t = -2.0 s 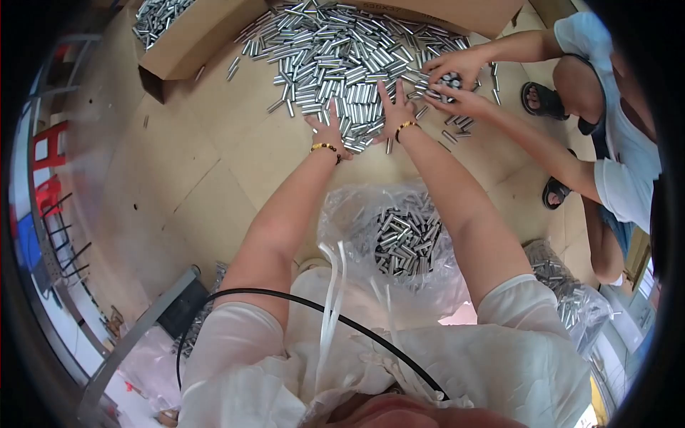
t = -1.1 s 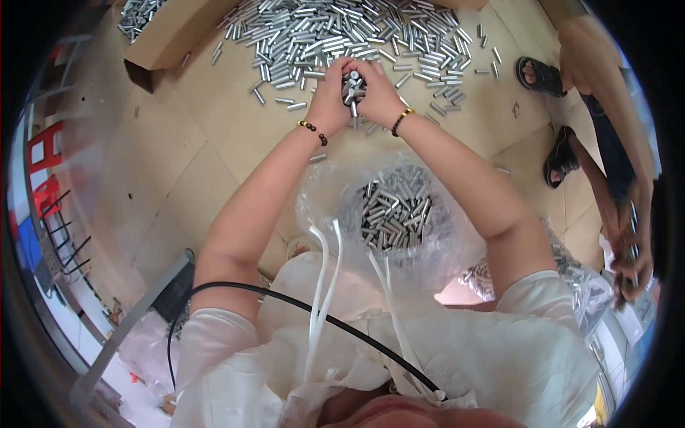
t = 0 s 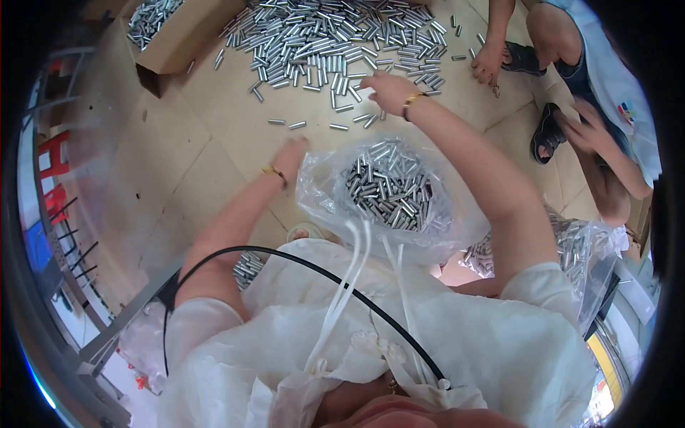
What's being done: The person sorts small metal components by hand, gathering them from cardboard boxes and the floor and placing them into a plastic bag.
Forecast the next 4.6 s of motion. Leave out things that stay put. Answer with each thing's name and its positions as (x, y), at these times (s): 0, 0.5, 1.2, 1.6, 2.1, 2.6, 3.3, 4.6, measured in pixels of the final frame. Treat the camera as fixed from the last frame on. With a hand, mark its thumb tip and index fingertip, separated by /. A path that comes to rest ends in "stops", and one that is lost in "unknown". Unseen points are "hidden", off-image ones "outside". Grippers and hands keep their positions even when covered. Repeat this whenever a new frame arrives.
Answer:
clear plastic bag of metal cylinders: (390, 195) (390, 195) (390, 195) (390, 195) (390, 195) (390, 195) (377, 178) (375, 110)
small bunch of metal cylinders: (366, 117) (374, 125) (338, 123) (342, 126) (372, 138) hidden hidden hidden
left hand: (305, 154)/(307, 143) (338, 188)/(340, 175) (295, 147)/(284, 134) (305, 134)/(298, 125) (307, 122)/(305, 122) (364, 205)/(364, 189) (280, 273)/(273, 237) (299, 114)/(334, 88)
right hand: (373, 96)/(364, 88) (381, 130)/(370, 122) (338, 124)/(341, 116) (345, 133)/(341, 127) (366, 156)/(373, 148) (405, 245)/(394, 219) (381, 111)/(373, 104) (381, 135)/(378, 129)

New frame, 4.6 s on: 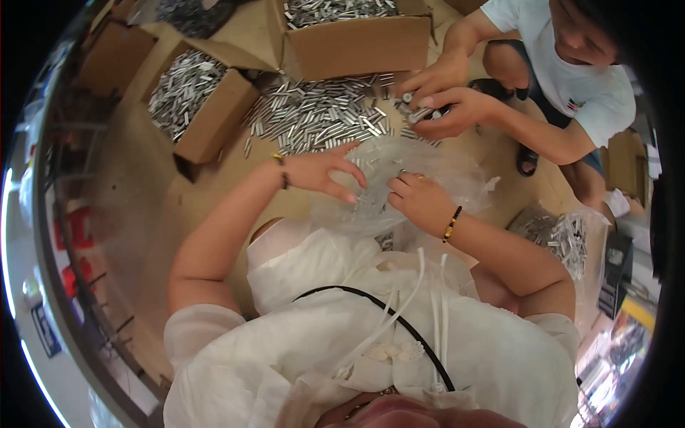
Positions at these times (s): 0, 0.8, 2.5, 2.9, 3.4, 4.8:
clear plastic bag of metal cylinders: (398, 187) (389, 206) (356, 194) (345, 188) (359, 189) (380, 202)
left hand: (347, 200)/(366, 176) (350, 162)/(367, 148) (192, 204)/(188, 201) (228, 157)/(228, 151) (238, 158)/(238, 157) (311, 163)/(278, 139)
right hand: (405, 205)/(402, 201) (437, 246)/(443, 225) (408, 213)/(405, 206) (376, 205)/(372, 200) (388, 215)/(376, 198) (377, 153)/(385, 110)

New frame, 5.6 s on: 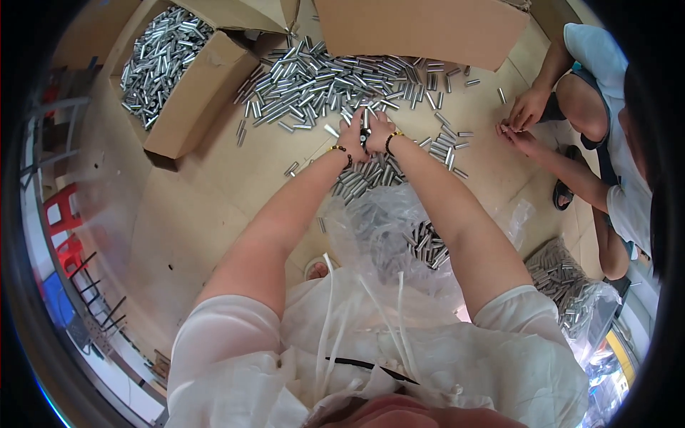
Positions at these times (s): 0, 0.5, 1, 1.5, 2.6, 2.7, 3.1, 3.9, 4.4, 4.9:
handful of metal cylinders: (364, 133) (406, 119) hidden hidden hidden hidden hidden hidden hidden hidden
small bunch of metal cylinders: hidden hidden hidden (206, 296) (222, 283) (223, 272) (278, 217) hidden hidden hidden
left hand: (368, 159)/(360, 108) (405, 147)/(411, 95) (370, 281)/(404, 247) (208, 298)/(197, 297) (233, 279)/(219, 280) (231, 271)/(221, 271) (297, 228)/(283, 211) (316, 212)/(318, 200) (343, 215)/(333, 189) (353, 221)/(345, 178)
right hand: (368, 153)/(363, 115) (400, 145)/(395, 108) (451, 277)/(449, 239) (459, 258)/(451, 243) (512, 165)/(501, 159) (464, 188)/(450, 180) (447, 245)/(436, 234) (402, 239)/(395, 226) (392, 198)/(391, 151) (375, 209)/(364, 163)

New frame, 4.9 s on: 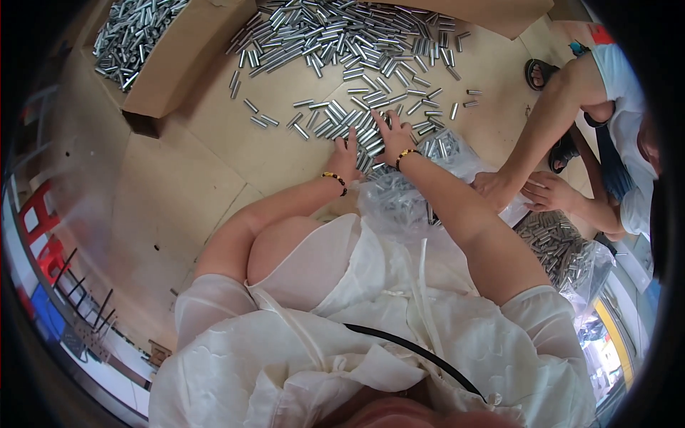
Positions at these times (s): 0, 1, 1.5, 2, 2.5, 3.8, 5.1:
clear plastic bag of metal cylinders: (412, 195) (412, 195) (412, 195) (412, 195) (412, 195) (438, 194) (439, 188)
handful of metal cylinders: (368, 144) (378, 140) (459, 171) (448, 198) (447, 202) hidden hidden
handful of metal cylinders: hidden (329, 118) (329, 118) (329, 118) (329, 118) (329, 118) (355, 119)
left hand: (359, 175)/(351, 130) (378, 146)/(379, 130) (450, 181)/(461, 156) (439, 215)/(449, 185) (424, 209)/(451, 183) (289, 138)/(268, 97) (346, 138)/(342, 99)
right hand: (383, 162)/(373, 115) (377, 153)/(378, 134) (445, 197)/(448, 155) (446, 207)/(443, 194) (452, 213)/(454, 191) (448, 258)/(440, 242) (359, 137)/(364, 91)

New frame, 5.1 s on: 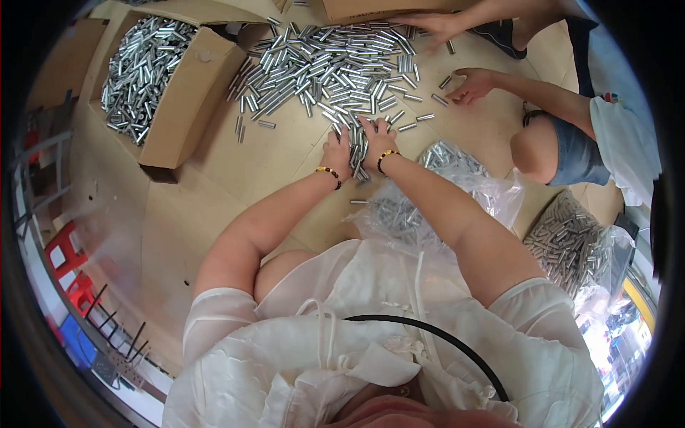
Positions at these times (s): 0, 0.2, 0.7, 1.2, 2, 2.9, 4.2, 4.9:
handful of metal cylinders: (358, 146) (355, 143) (372, 144) (459, 229) hidden hidden hidden hidden
small bunch of metal cylinders: hidden hidden hidden hidden (298, 196) (329, 189) (266, 126) (281, 132)
small bunch of metal cylinders: hidden hidden hidden (369, 173) (369, 173) (369, 173) (352, 141) (496, 225)
left hand: (351, 166)/(342, 129) (354, 160)/(345, 127) (374, 156)/(370, 131) (439, 245)/(459, 208) (306, 201)/(290, 180) (329, 198)/(331, 191) (281, 132)/(265, 126) (285, 142)/(281, 136)
right hand: (363, 163)/(361, 117) (355, 157)/(356, 121) (366, 155)/(369, 130) (440, 242)/(453, 209) (356, 238)/(340, 233) (365, 219)/(364, 214) (353, 153)/(353, 148) (487, 235)/(498, 236)

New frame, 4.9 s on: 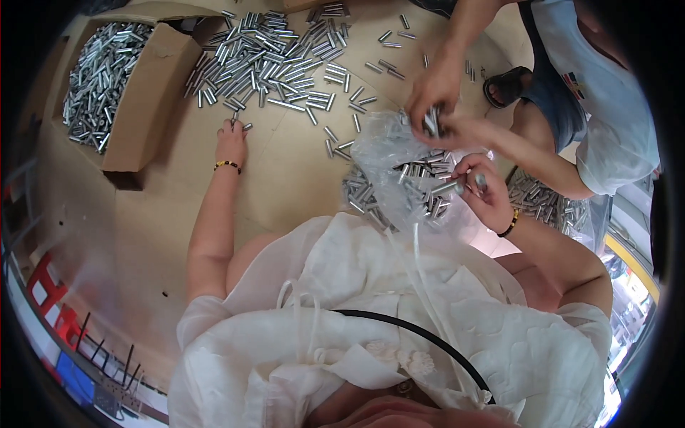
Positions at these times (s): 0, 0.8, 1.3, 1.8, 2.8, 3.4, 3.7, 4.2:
small bunch of metal cylinders: (240, 123) (242, 134) (414, 191) hidden hidden hidden hidden hidden
small bunch of metal cylinders: hidden (334, 139) (334, 139) (334, 139) (337, 142) (327, 132) (403, 184) hidden
left hand: (245, 133)/(241, 127) (238, 139)/(237, 131) (390, 199)/(406, 191) (285, 134)/(275, 110) (335, 160)/(337, 146) (332, 144)/(332, 134) (390, 198)/(393, 190) (346, 160)/(349, 130)
right hand: (461, 192)/(472, 192) (433, 256)/(420, 229) (440, 259)/(422, 249) (346, 109)/(340, 100) (348, 156)/(338, 140) (344, 136)/(344, 128) (436, 217)/(433, 209) (418, 154)/(409, 143)

